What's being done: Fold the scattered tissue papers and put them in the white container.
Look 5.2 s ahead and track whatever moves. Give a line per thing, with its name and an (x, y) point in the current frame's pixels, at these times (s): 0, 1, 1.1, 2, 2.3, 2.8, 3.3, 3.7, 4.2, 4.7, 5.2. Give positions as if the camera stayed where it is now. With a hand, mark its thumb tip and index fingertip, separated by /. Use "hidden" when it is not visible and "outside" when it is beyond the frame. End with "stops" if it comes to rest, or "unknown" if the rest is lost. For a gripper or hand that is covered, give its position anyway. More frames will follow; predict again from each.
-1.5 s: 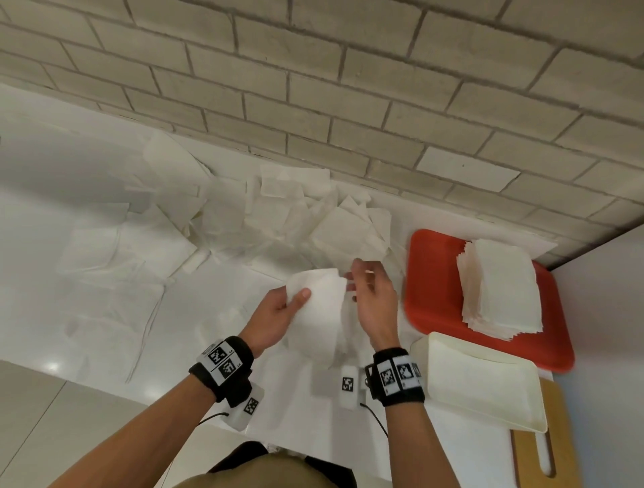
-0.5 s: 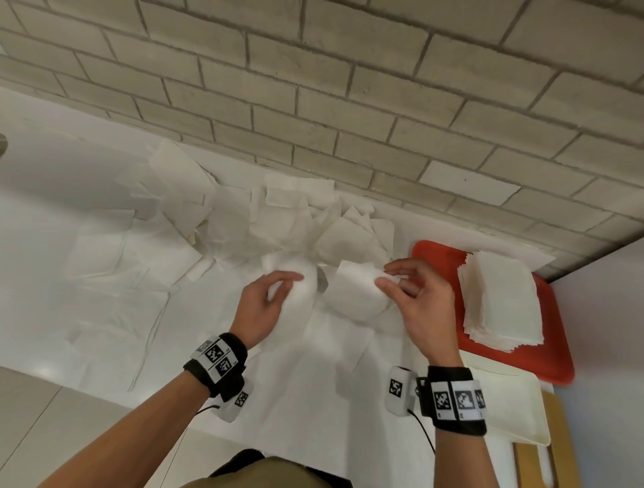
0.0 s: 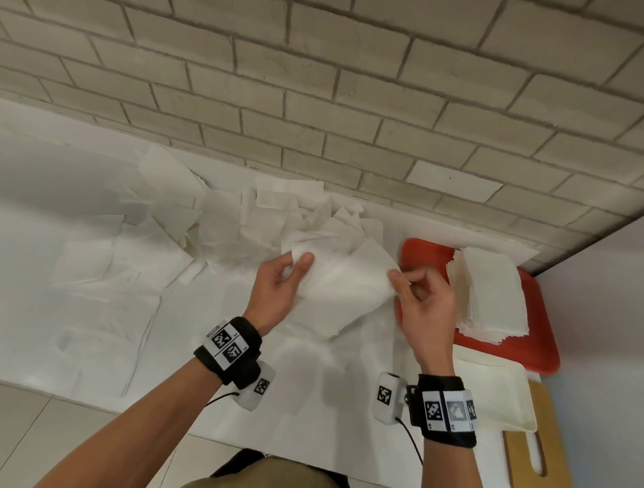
small stack of white tissues: (314, 274) (465, 359) (470, 359) (506, 381) (498, 382) (467, 382) (477, 388) (477, 388) hidden hidden hidden
white tissue sheet: (347, 290) (464, 357) (468, 356) hidden hidden hidden hidden hidden hidden hidden hidden
small folded white tissue: hidden (266, 370) (266, 370) (266, 370) (266, 370) (266, 370) (255, 365) (249, 362) (431, 388) (640, 486) (523, 415)
long folded white tissue: hidden (437, 390) (437, 390) (437, 390) (437, 390) (437, 390) (437, 390) (353, 346) (511, 403) hidden hidden
left hand: (309, 255)/(317, 272) (462, 333)/(460, 326) (464, 326)/(465, 320) (487, 335)/(484, 325) (451, 362)/(449, 330) (459, 380)/(451, 362) (286, 323)/(297, 312) (239, 345)/(227, 339) (380, 363)/(369, 357) (516, 382)/(510, 374) (457, 377)/(453, 350)
right hand: (395, 274)/(402, 283) (470, 378)/(467, 366) (461, 386)/(465, 370) (504, 403)/(499, 376) (529, 386)/(555, 382) (473, 384)/(476, 366) (384, 341)/(385, 326) (336, 345)/(345, 339) (500, 382)/(521, 375) (513, 393)/(528, 369) (497, 393)/(521, 385)

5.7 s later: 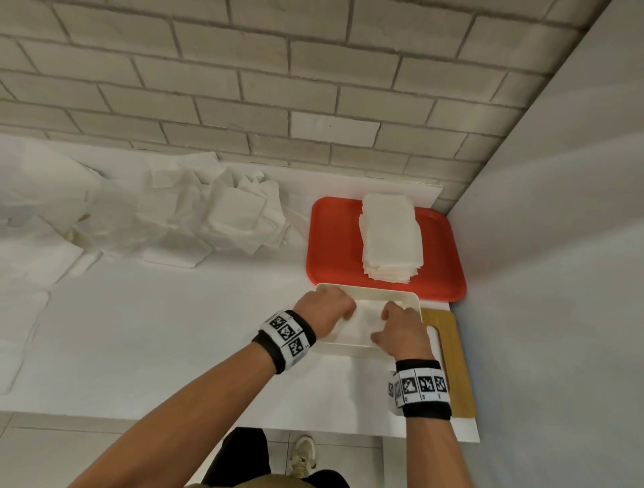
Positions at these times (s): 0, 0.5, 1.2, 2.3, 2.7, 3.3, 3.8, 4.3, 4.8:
bunch of white tissues: (240, 212) (240, 212) (192, 255) (199, 302) (191, 315) (188, 319) (184, 319) (180, 308) (186, 286)
left hand: (330, 311)/(344, 311) (184, 255)/(157, 237) (140, 255)/(138, 238) (157, 297)/(180, 303) (177, 310)/(182, 305) (156, 298)/(179, 303) (159, 291)/(180, 299) (143, 276)/(169, 276) (167, 261)/(184, 260)
right hand: (375, 333)/(385, 316) (268, 222)/(290, 212) (231, 265)/(249, 265) (215, 273)/(225, 276) (190, 292)/(213, 282) (203, 295)/(205, 306) (196, 301)/(203, 304) (179, 292)/(189, 295) (183, 256)/(195, 262)

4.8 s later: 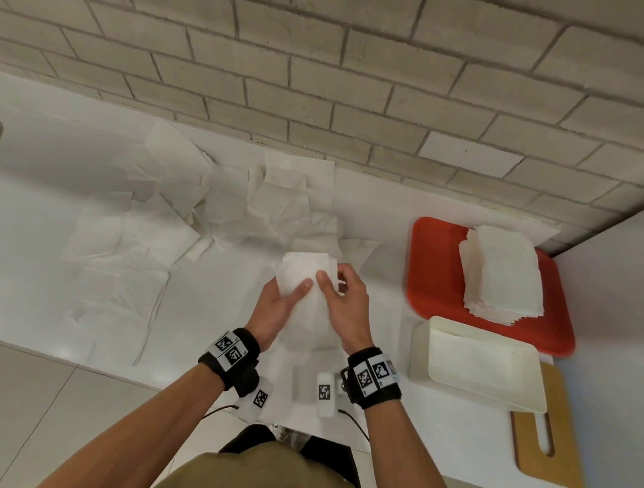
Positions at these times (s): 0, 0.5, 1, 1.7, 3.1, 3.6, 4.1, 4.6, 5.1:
bunch of white tissues: (308, 297) (453, 333) (475, 364) (483, 367) stops
folded white tissue: hidden hidden hidden hidden (284, 237) (257, 250) (302, 238) (299, 253) (300, 233)
long folded white tissue: hidden hidden hidden hidden (314, 306) (307, 297) (307, 299) (304, 266) (340, 269)
left hand: (305, 274)/(313, 272) (416, 300)/(402, 281) (449, 342)/(448, 321) (319, 320)/(320, 282) (280, 222)/(275, 208) (246, 233)/(251, 232) (279, 241)/(306, 247) (279, 225)/(300, 241) (279, 219)/(299, 224)
right hand: (319, 271)/(326, 277) (484, 342)/(510, 327) (514, 365)/(541, 357) (339, 311)/(351, 302) (349, 278)/(353, 284) (317, 294)/(325, 301) (315, 261)/(335, 258) (314, 263)/(332, 278) (363, 258)/(371, 253)

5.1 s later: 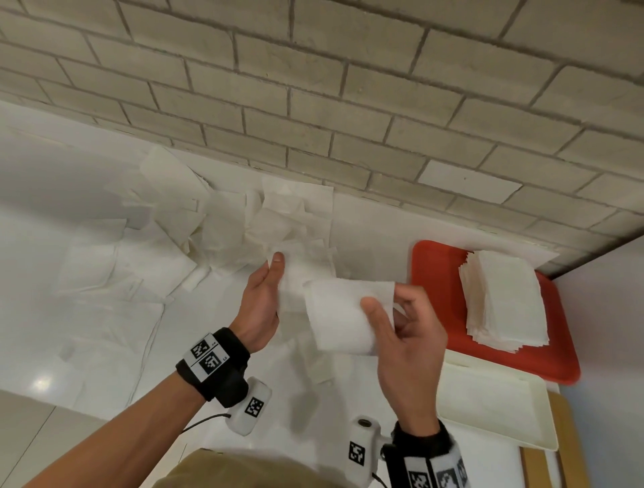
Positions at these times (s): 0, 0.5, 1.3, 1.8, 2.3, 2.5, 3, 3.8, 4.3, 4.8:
folded white tissue: (302, 270) (362, 330) (501, 411) (497, 405) (497, 405) (497, 405) (497, 405) hidden hidden hidden
long folded white tissue: (347, 316) (363, 334) hidden hidden hidden hidden hidden hidden hidden hidden
small stack of white tissues: hidden hidden (354, 344) (354, 344) (353, 335) (379, 332) (374, 336) (437, 391) (488, 406) (514, 389)
folded white tissue: hidden hidden hidden hidden hidden hidden (422, 326) (489, 412) (490, 405) hidden
left hand: (280, 255)/(300, 258) (340, 282)/(375, 293) (462, 395)/(457, 370) (321, 336)/(308, 317) (308, 319)/(303, 316) (322, 292)/(333, 308) (359, 297)/(354, 291) (423, 359)/(419, 354) (472, 370)/(472, 360) (491, 350)/(479, 338)
right hand: (370, 303)/(378, 297) (382, 295)/(389, 291) (526, 411)/(550, 411) (367, 341)/(377, 343) (351, 326)/(367, 309) (382, 323)/(391, 302) (425, 327)/(420, 344) (476, 390)/(465, 358) (487, 385)/(486, 357) (536, 424)/(535, 389)

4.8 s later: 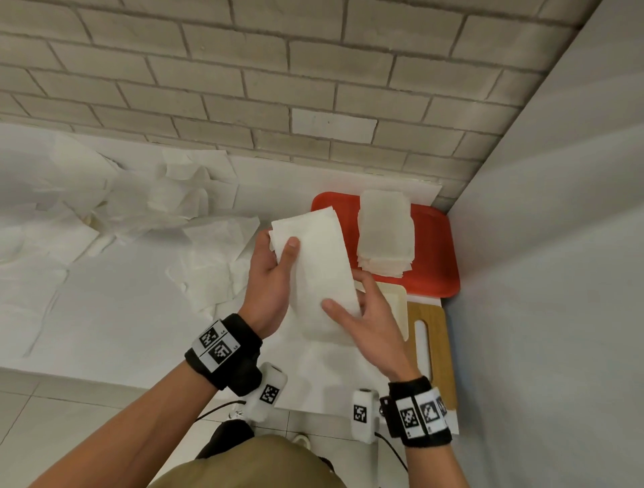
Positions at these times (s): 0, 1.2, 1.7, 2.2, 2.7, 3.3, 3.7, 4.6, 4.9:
small stack of white tissues: (317, 272) (355, 310) stops
large white tissue sheet: (221, 239) (221, 243) (198, 216) (187, 230) (181, 242) (175, 238) (165, 240) (128, 236) (148, 286)
left hand: (292, 240)/(290, 235) (205, 290)/(201, 284) (168, 215)/(169, 204) (165, 212)/(162, 189) (158, 231)/(149, 197) (148, 215)/(148, 208) (142, 231)/(141, 215) (107, 204)/(105, 203) (111, 263)/(109, 261)
right hand: (331, 295)/(343, 272) (236, 226)/(257, 207) (205, 230)/(221, 225) (218, 234)/(235, 232) (224, 233)/(232, 230) (218, 227)/(229, 220) (194, 249)/(211, 224) (139, 233)/(155, 241) (184, 278)/(197, 289)

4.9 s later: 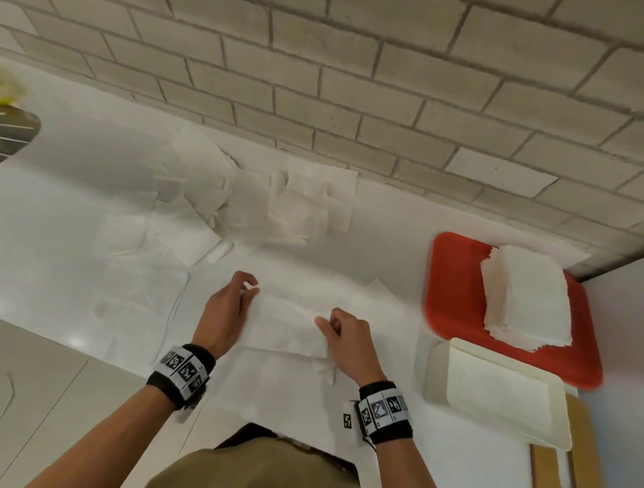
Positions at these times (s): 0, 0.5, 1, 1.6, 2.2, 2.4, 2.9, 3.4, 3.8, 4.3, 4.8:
large white tissue sheet: (287, 322) (276, 335) hidden hidden hidden hidden hidden hidden hidden hidden hidden
folded white tissue: hidden (320, 308) (271, 319) (283, 348) stops
white tissue sheet: (380, 307) (380, 307) (380, 307) (360, 301) (375, 297) (377, 289) (362, 304) (360, 306) (387, 331) (516, 383) (535, 424)
white tissue sheet: hidden hidden hidden (324, 310) (331, 312) (336, 315) (337, 277) (334, 282) (338, 305) (401, 322) (441, 370)
left hand: (253, 290)/(252, 287) (253, 317)/(252, 305) (263, 305)/(252, 284) (253, 323)/(241, 301) (316, 296)/(312, 288) (328, 312)/(322, 285) (339, 285)/(345, 264) (337, 291)/(347, 281) (344, 313)/(362, 290) (402, 322)/(390, 335) (445, 364)/(427, 379)
right hand: (320, 317)/(335, 335) (333, 310)/(339, 310) (289, 321)/(297, 304) (372, 307)/(386, 284) (384, 293)/(401, 273) (373, 294)/(381, 277) (376, 301)/(382, 296) (365, 281)/(354, 273) (394, 292)/(381, 282) (514, 327)/(527, 353) (550, 406)/(566, 406)

